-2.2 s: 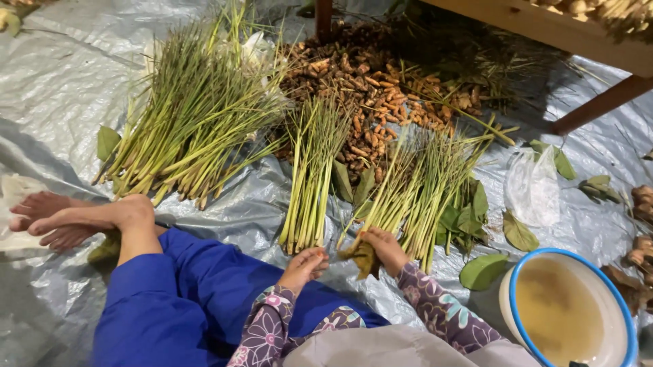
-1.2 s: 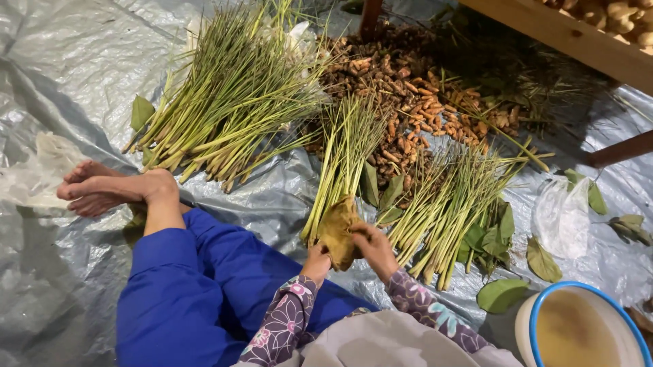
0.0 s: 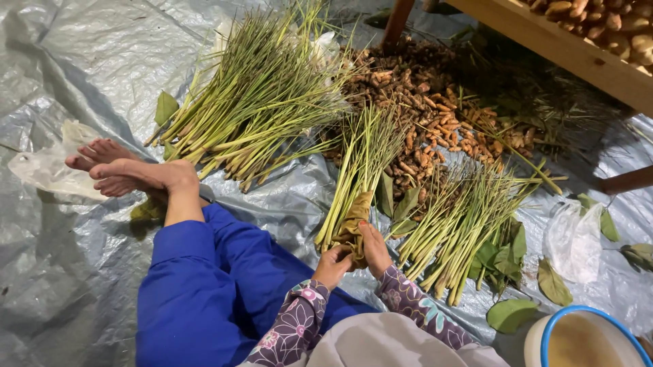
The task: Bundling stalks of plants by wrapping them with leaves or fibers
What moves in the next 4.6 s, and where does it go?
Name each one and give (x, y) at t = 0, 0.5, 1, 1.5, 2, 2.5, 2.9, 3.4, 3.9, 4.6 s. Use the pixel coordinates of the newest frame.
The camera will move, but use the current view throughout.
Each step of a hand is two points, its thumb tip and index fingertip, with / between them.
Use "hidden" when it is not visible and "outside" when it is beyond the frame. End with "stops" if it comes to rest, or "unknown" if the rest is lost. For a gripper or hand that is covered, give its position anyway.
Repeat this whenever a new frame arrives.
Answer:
yellow-brown rag: (353, 230) (354, 224) (360, 211) (357, 220) (350, 223) (358, 206) (362, 196) (368, 183) (381, 164) (389, 142)
single lemongrass stalk: (364, 192) (364, 189) (367, 190) (367, 190) (361, 192) (366, 195) (366, 198) (370, 196) (375, 201) (376, 201)
left hand: (356, 257)/(357, 250) (357, 257)/(356, 252) (357, 262)/(357, 256) (355, 257)/(356, 250) (352, 258)/(355, 254) (353, 263)/(355, 259) (354, 265)/(355, 261) (354, 265)/(354, 262) (351, 271)/(355, 273) (349, 274)/(353, 278)
right hand: (352, 220)/(345, 227) (353, 213)/(348, 226) (364, 203)/(358, 212) (365, 212)/(357, 218) (354, 212)/(350, 218) (365, 201)/(360, 205) (371, 194)/(366, 198) (373, 176)/(368, 180) (391, 156)/(380, 162) (410, 126)/(400, 129)

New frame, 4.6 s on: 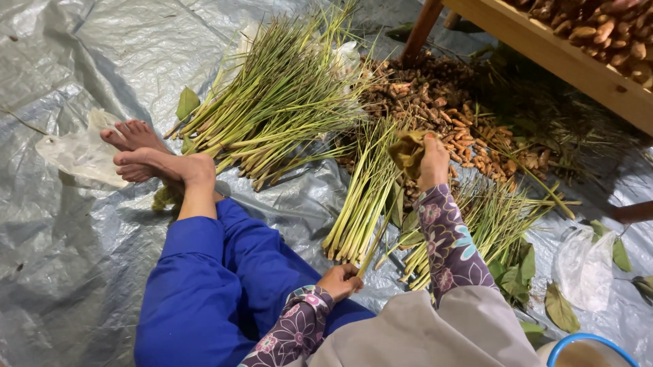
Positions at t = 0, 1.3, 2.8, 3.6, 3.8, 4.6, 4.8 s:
yellow-brown rag: (408, 151) (355, 258) (364, 244) (377, 222) (377, 222) (348, 261) (348, 258)
single lemongrass stalk: (391, 209) (373, 202) (377, 203) (381, 205) (381, 205) (371, 200) (371, 200)
left hand: (358, 280)/(362, 284) (358, 274)/(363, 257) (364, 277)/(367, 260) (360, 274)/(362, 259) (359, 274)/(361, 258) (349, 258)/(349, 248) (355, 262)/(354, 246)
right hand: (430, 137)/(420, 139) (355, 258)/(365, 248) (369, 230)/(366, 233) (383, 211)/(379, 213) (384, 211)/(381, 212) (347, 253)/(343, 252) (351, 249)/(348, 246)

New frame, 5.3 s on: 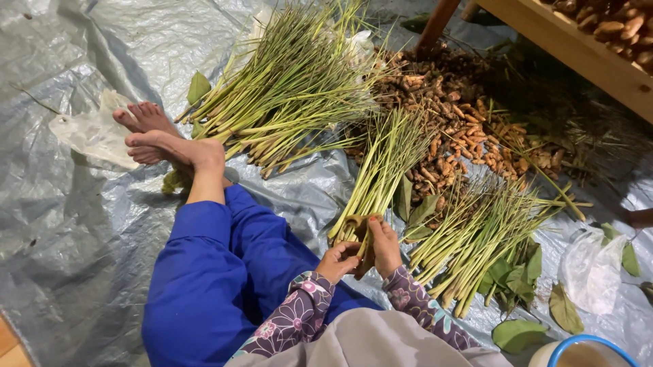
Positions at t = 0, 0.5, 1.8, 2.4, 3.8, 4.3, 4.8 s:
yellow-brown rag: (360, 241) (346, 240) (350, 239) (370, 216) (359, 226) (370, 207) (365, 235)
left hand: (361, 258)/(359, 243) (347, 244)/(352, 240) (354, 249)/(358, 244) (359, 255)/(362, 249) (354, 251)/(357, 244) (356, 254)/(360, 246) (349, 246)/(349, 240)
right hand: (372, 218)/(370, 220) (351, 237)/(347, 236) (354, 232)/(355, 235) (372, 205)/(372, 206) (360, 215)/(358, 218) (376, 198)/(374, 199) (361, 225)/(362, 233)

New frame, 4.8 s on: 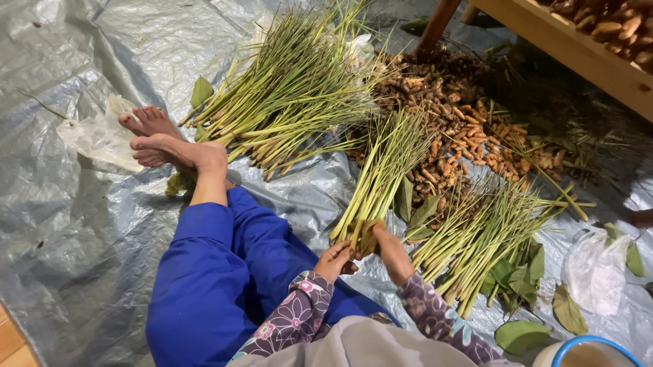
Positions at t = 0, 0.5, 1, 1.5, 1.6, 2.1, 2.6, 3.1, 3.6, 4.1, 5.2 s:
yellow-brown rag: (367, 236) (352, 241) (363, 224) (368, 218) (369, 220) (362, 240) (371, 215) (381, 209) (384, 219) (372, 240) (376, 225)
single lemongrass stalk: (373, 193) (376, 194) (377, 196) (378, 194) (379, 194) (381, 195) (382, 188) (384, 193) (389, 194) (388, 193) (390, 182)
left hand: (351, 248)/(352, 242) (355, 250)/(360, 244) (358, 254)/(361, 245) (360, 256)/(362, 251) (358, 254)/(361, 248) (361, 254)/(365, 246) (364, 255)/(371, 251) (369, 264)/(375, 261) (369, 261)/(375, 257) (368, 255)/(374, 254) (377, 245)/(378, 250)
right hand: (363, 227)/(364, 235) (354, 234)/(355, 239) (366, 215)/(365, 217) (374, 210)/(371, 213) (373, 213)/(366, 219) (362, 239)/(360, 244) (372, 213)/(365, 215) (384, 206)/(375, 208) (392, 216)/(373, 215) (372, 245)/(369, 249) (378, 225)/(378, 234)

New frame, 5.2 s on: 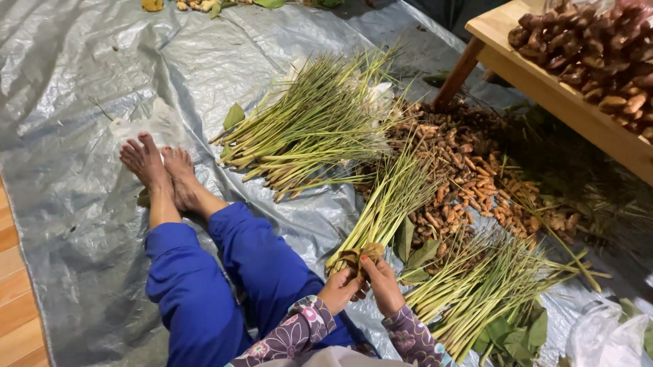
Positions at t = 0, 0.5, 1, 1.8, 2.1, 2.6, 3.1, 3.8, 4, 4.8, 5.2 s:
yellow-brown rag: (362, 257) (367, 254) (362, 261) (355, 273) (356, 269) (360, 270) (370, 259) (372, 243) (373, 237) (372, 228) (382, 221)
single lemongrass stalk: (382, 218) (378, 224) (378, 224) (375, 235) (373, 237) (375, 241) (379, 237) (378, 229) (377, 227) (371, 232) (370, 235)
left hand: (362, 278)/(363, 282) (364, 285)/(369, 281) (362, 281)/(367, 280) (355, 296)/(357, 302) (352, 302)/(356, 299) (350, 306)/(355, 303) (350, 305)/(356, 304) (343, 301)/(347, 298) (339, 302)/(342, 301) (328, 305)/(332, 300) (328, 304)/(330, 300)
right hand: (363, 257)/(363, 266) (368, 253)/(360, 256) (363, 265)/(361, 276) (356, 271)/(349, 280) (359, 266)/(351, 270) (363, 266)/(356, 267) (371, 256)/(362, 257) (373, 241)/(367, 240) (373, 235)/(367, 234) (373, 225)/(369, 224) (384, 218)/(379, 216)

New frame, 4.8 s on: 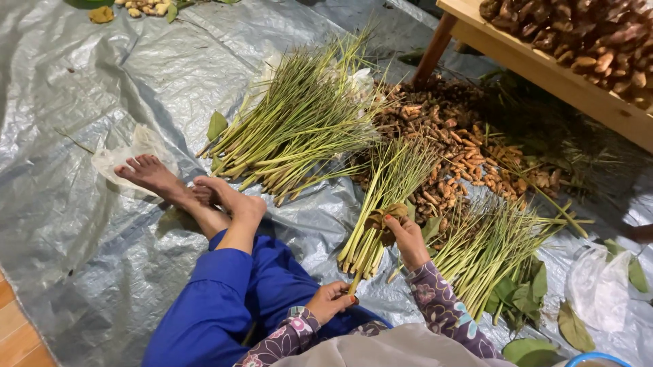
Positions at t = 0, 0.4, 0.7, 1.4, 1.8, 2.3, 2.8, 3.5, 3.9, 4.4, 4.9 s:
yellow-brown rag: (387, 219) (395, 211) (395, 207) (407, 189) (414, 179) (424, 168) (481, 151) (359, 257) (360, 258) (364, 253) (373, 246)
single lemongrass stalk: (385, 222) (384, 225) (383, 226) (382, 227) (382, 226) (384, 226) (366, 230) (374, 220) (378, 219) (381, 219) (383, 220)
left hand: (354, 298)/(356, 293) (353, 298)/(354, 294) (352, 298)/(354, 295) (349, 297)/(352, 296) (348, 296)/(350, 297) (347, 298)/(351, 296) (346, 293)/(348, 292) (360, 271)/(363, 262) (361, 274)/(367, 263) (362, 279)/(367, 275) (362, 281)/(367, 275)
right hand: (388, 217)/(382, 215) (397, 208)/(391, 207) (395, 204)/(388, 206) (408, 186)/(401, 187) (417, 173)/(411, 173) (425, 164)/(418, 164) (481, 152)/(481, 141) (359, 264)/(356, 274) (361, 257)/(361, 271) (367, 248)/(361, 260) (373, 240)/(364, 246)

